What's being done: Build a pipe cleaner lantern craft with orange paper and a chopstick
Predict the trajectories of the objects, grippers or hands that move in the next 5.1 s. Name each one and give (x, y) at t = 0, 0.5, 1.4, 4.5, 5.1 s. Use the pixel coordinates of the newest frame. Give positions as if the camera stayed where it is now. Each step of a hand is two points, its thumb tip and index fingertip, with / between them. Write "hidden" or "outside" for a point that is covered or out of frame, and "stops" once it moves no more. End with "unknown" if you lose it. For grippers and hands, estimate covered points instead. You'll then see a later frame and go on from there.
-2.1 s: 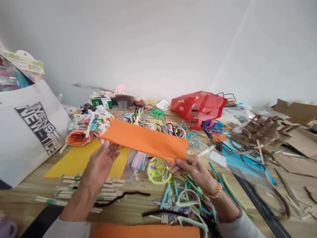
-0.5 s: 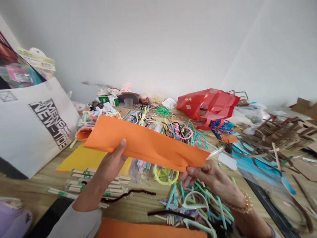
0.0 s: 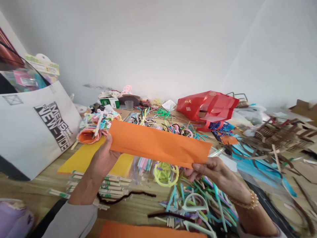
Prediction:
orange paper strip: (158, 145) (155, 144) (139, 142) (163, 175) (163, 188)
left hand: (110, 132)/(118, 125) (109, 132)/(117, 124) (152, 152)/(156, 153) unknown
right hand: (193, 165)/(185, 175) (190, 167)/(183, 177) (179, 175)/(168, 185) (154, 227)/(138, 214) outside

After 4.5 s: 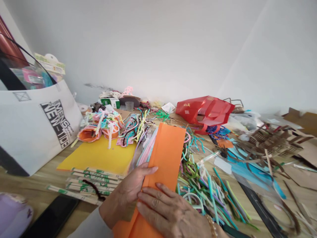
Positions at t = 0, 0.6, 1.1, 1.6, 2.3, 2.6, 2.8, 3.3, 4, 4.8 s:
orange paper strip: (161, 173) (162, 184) (158, 185) (163, 190) (160, 186) (160, 185) (161, 185) (157, 191) (158, 190) (166, 192)
right hand: (152, 221)/(137, 208) outside/(136, 233) outside outside outside outside/(134, 235) outside/(134, 232) (166, 193)/(152, 193) (165, 188)/(161, 198) (169, 177)/(170, 190)

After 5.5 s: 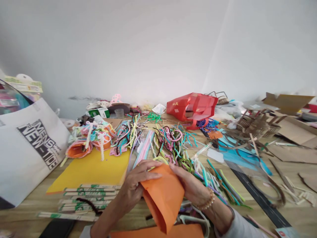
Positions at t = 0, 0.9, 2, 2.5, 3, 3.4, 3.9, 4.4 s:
orange paper strip: (163, 196) (168, 167) (164, 169) (163, 170) (164, 173) (162, 166) (163, 158) (166, 165)
left hand: (153, 183)/(163, 178) (154, 165)/(160, 169) (154, 165)/(154, 168) (153, 163)/(154, 170) (154, 165)/(162, 165) (154, 162)/(161, 159) (157, 169)/(162, 173) (157, 163)/(163, 165)
right hand: (168, 165)/(159, 172) (174, 160)/(171, 170) (168, 164)/(168, 175) (168, 165)/(168, 178) (171, 165)/(163, 172) (170, 159)/(161, 164) (175, 157)/(173, 171) (172, 159)/(165, 160)

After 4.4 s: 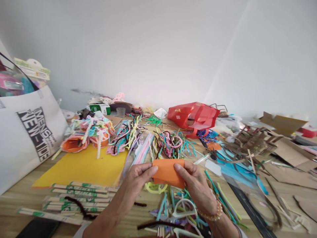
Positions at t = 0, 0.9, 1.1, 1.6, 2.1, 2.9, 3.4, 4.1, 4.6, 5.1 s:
orange paper strip: (168, 172) (159, 173) (158, 173) (158, 167) (162, 172) (157, 163) (163, 172) (162, 164) (159, 166) (159, 166)
left hand: (160, 169)/(164, 171) (153, 162)/(156, 161) (152, 161)/(155, 162) (145, 155)/(150, 152) (153, 165)/(158, 161) (149, 160)/(152, 158) (156, 168)/(158, 168) (156, 168)/(164, 166) (161, 184)/(163, 183) (159, 184)/(162, 182)
right hand: (175, 166)/(167, 166) (173, 173)/(165, 168) (168, 177)/(164, 179) (175, 165)/(170, 159) (174, 166)/(166, 173) (170, 182)/(170, 161) (167, 187)/(158, 188) (182, 174)/(181, 167) (174, 190)/(166, 192) (170, 188)/(170, 196)

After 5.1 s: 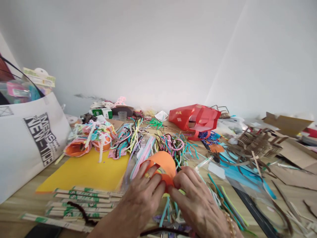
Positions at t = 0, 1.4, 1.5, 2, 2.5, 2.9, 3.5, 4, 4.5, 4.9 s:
orange paper strip: (161, 169) (162, 168) (163, 171) (171, 156) (173, 172) (172, 175) (173, 176) (170, 173) (169, 172) (168, 170)
yellow pipe cleaner lantern frame: (162, 187) (162, 187) (162, 187) (162, 187) (162, 187) (162, 187) (156, 183) (156, 183) (156, 181) (156, 181)
left hand: (162, 187)/(165, 186) (159, 183)/(166, 187) (159, 185)/(167, 187) (153, 178)/(150, 152) (155, 212)/(157, 157) (159, 207)/(158, 159) (165, 211)/(162, 162) (168, 197)/(163, 163) (164, 189)/(162, 163) (163, 185)/(162, 162)
right hand: (173, 192)/(172, 201) (183, 186)/(173, 186) (181, 187)/(168, 184) (190, 171)/(189, 173) (190, 168)/(190, 170) (185, 169)/(186, 173) (184, 175)/(186, 180) (181, 174)/(177, 179) (179, 176)/(176, 180) (177, 178)/(171, 179)

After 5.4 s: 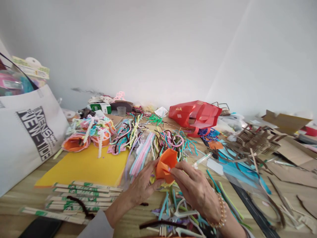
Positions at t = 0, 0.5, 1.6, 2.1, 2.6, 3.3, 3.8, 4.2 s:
yellow pipe cleaner lantern frame: (157, 180) (157, 180) (161, 180) (160, 179) (159, 178) (160, 178) (161, 176) (162, 174)
left hand: (163, 181)/(163, 160) (166, 182)/(164, 162) (164, 179)/(160, 157) (165, 182)/(159, 157) (167, 186)/(157, 155) (151, 184)/(160, 155) (153, 185)/(159, 158) (154, 186)/(158, 161)
right hand: (176, 177)/(169, 176) (177, 177)/(169, 178) (177, 175)/(174, 180) (172, 176)/(171, 182) (170, 176)/(171, 183) (171, 179)/(169, 185) (180, 173)/(177, 179) (180, 173)/(176, 179)

